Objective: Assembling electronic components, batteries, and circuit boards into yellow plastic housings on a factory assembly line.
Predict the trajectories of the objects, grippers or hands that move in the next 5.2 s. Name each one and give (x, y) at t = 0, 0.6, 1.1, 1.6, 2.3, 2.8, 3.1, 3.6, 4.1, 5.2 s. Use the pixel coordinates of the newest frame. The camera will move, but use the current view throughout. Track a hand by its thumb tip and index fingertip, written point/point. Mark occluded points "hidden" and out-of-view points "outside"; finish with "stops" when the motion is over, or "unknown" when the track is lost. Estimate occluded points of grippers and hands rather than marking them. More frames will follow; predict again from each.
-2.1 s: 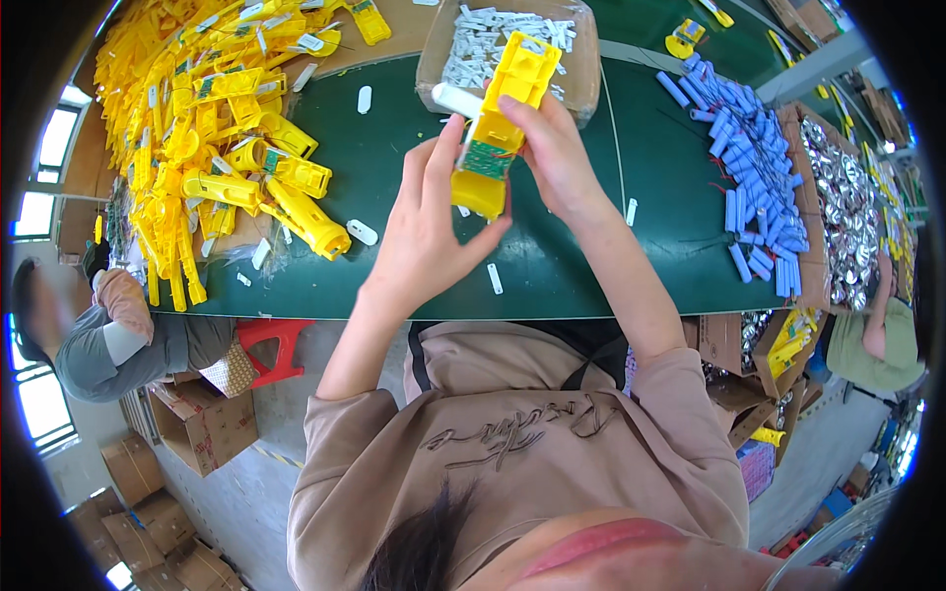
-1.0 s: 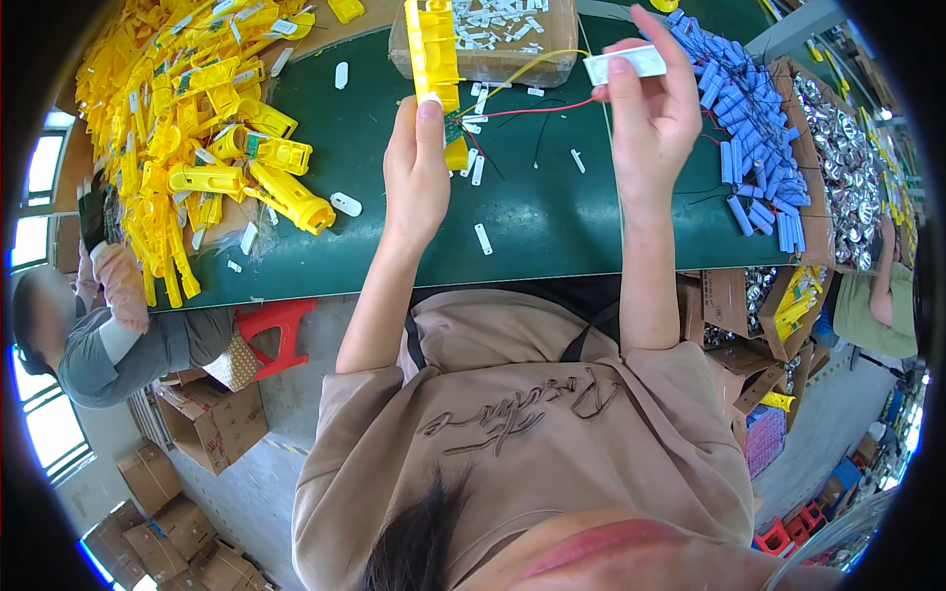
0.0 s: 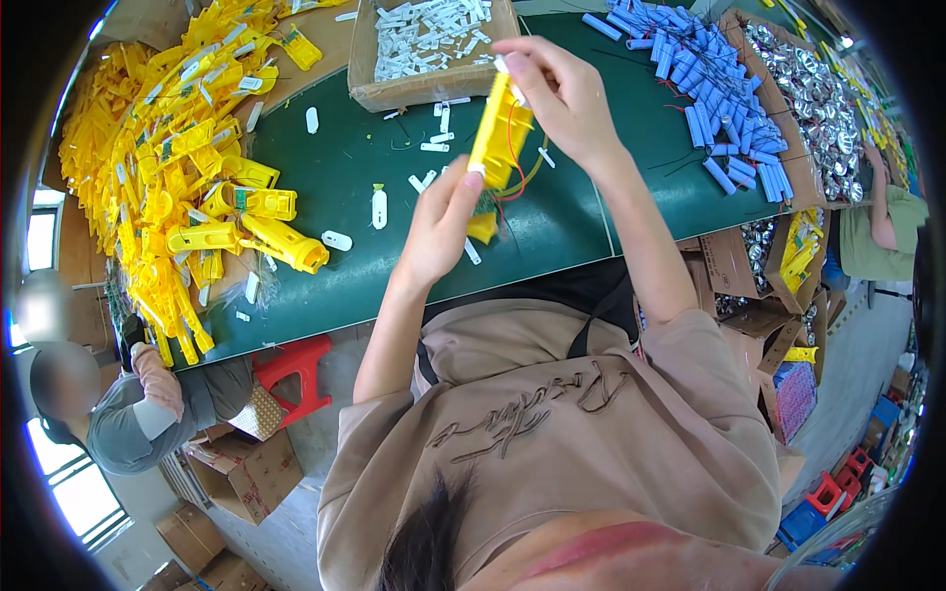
yellow plastic housing with circuit board: (498, 151) (489, 178) (494, 177) (462, 150) (433, 126) (435, 101) (426, 100) (476, 128) (459, 110) (444, 126)
white module with red and yellow wires: (511, 80) (507, 90) (497, 103) hidden hidden hidden hidden hidden hidden hidden
blue cylindrical battery: hidden hidden hidden hidden hidden hidden hidden (600, 26) (536, 80) (444, 105)
left hand: (473, 173)/(488, 174) (427, 190)/(495, 192) (451, 204)/(470, 171) (435, 181)/(436, 138) (415, 150)/(418, 120) (446, 131)/(428, 106) (436, 129)/(417, 99) (473, 175)/(463, 125) (465, 146)/(456, 105) (455, 140)/(444, 108)
right hand: (507, 70)/(493, 54) (504, 167)/(491, 146) (486, 160)/(470, 160) (497, 153)/(489, 145) (454, 162)/(467, 162) (463, 163)/(468, 153) (515, 119)/(511, 104) (605, 36)/(601, 24) (539, 75)/(529, 41) (443, 106)/(444, 76)

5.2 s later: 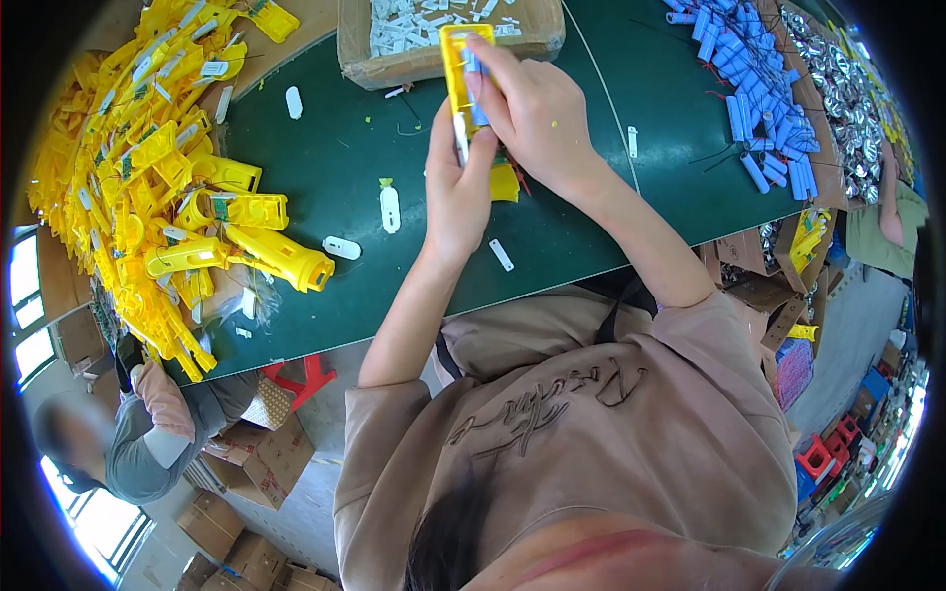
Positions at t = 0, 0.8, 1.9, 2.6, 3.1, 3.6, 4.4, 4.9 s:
yellow plastic housing with circuit board: (473, 111) (399, 109) (417, 106) (437, 95) (458, 97) (495, 111) outside hidden
blue cylindrical battery: (475, 86) (391, 95) (410, 87) (458, 109) (476, 101) (502, 106) outside hidden
small white plastic clip: hidden hidden hidden (472, 29) (460, 26) (495, 39) hidden hidden
left hand: (487, 127)/(469, 85) (403, 128)/(399, 106) (423, 125)/(413, 95) (462, 151)/(417, 101) (473, 148)/(434, 96) (496, 154)/(483, 105) (531, 169)/(505, 110) (526, 173)/(531, 145)
right hand: (472, 86)/(475, 48) outside outside (498, 27)/(481, 6) (479, 28)/(482, 14) (503, 45)/(491, 36) outside outside

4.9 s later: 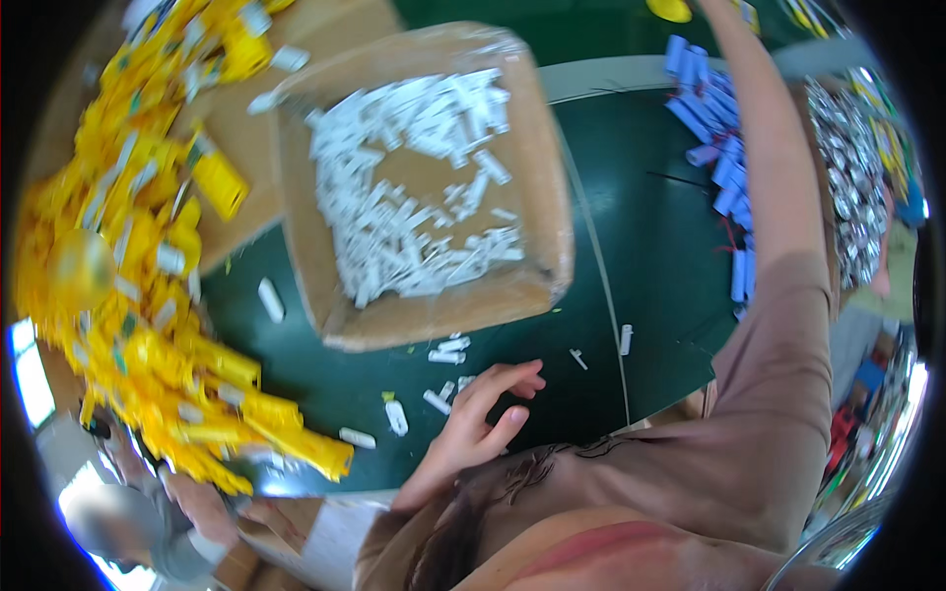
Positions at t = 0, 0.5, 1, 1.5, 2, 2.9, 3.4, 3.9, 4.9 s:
yellow plastic housing with circuit board: hidden hidden (181, 242) outside (388, 586) (501, 428) (540, 416) (534, 421) (561, 453)
white module with red and yellow wires: hidden hidden hidden (531, 578) (507, 528) (574, 443) (610, 419) (598, 431) (614, 410)
left hand: (525, 407)/(532, 362) (240, 188)/(210, 191) (179, 282)/(152, 262) outside outside/(366, 563) (474, 463)/(508, 411) (522, 446)/(536, 408) (507, 445)/(540, 416) (515, 479)/(542, 433)
right hand: outside (652, 255)/(635, 229) (632, 383)/(613, 364) (454, 570)/(397, 536) (489, 533)/(457, 506) (608, 444)/(573, 438) (654, 417)/(630, 391) (600, 435)/(607, 429) (586, 443)/(590, 414)

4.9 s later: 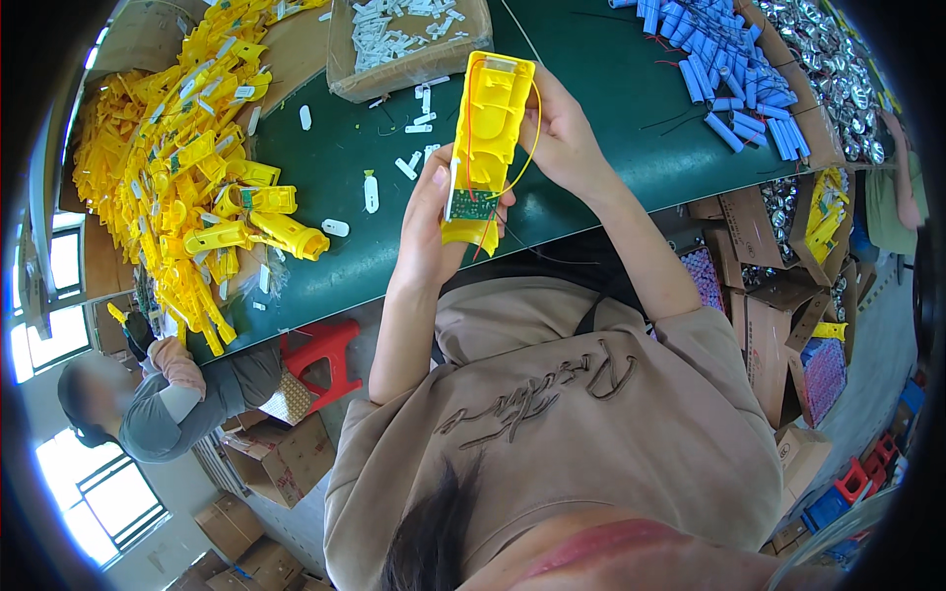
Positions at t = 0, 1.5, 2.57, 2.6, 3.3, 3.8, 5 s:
yellow plastic housing with circuit board: (485, 151) (431, 119) (435, 118) (435, 121) (460, 125) (463, 128) (442, 123)
blue cylindrical battery: hidden hidden hidden hidden outside outside (438, 107)
left hand: (432, 163)/(473, 152) (421, 146)/(417, 112) (445, 150)/(428, 113) (446, 152)/(431, 115) (461, 158)/(452, 123) (466, 169)/(453, 119) (455, 144)/(436, 110)
right hand: (495, 114)/(484, 76) (458, 150)/(472, 154) (572, 1)/outside outside outside outside (427, 102)/(428, 77)

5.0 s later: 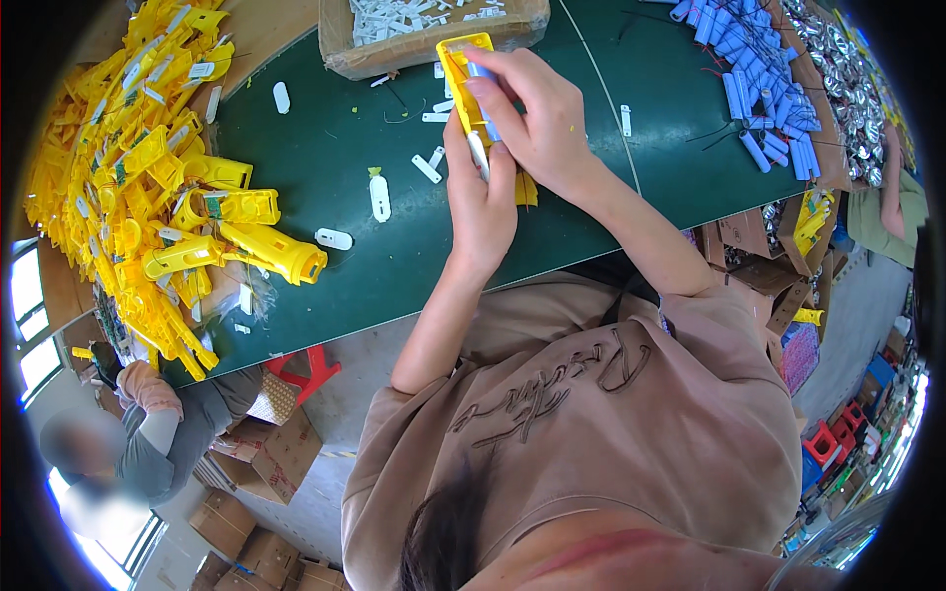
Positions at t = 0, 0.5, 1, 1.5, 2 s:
yellow plastic housing with circuit board: (482, 118) (469, 120) (453, 119) stops
blue cylindrical battery: (485, 100) (460, 96) (454, 105) stops
left hand: (494, 143)/(467, 97) (472, 147)/(456, 103) (465, 151)/(439, 108) stops
right hand: (470, 92)/(474, 59) (461, 103)/(436, 35) (443, 86)/(414, 44) (448, 76)/(442, 64) (437, 76)/(429, 35)

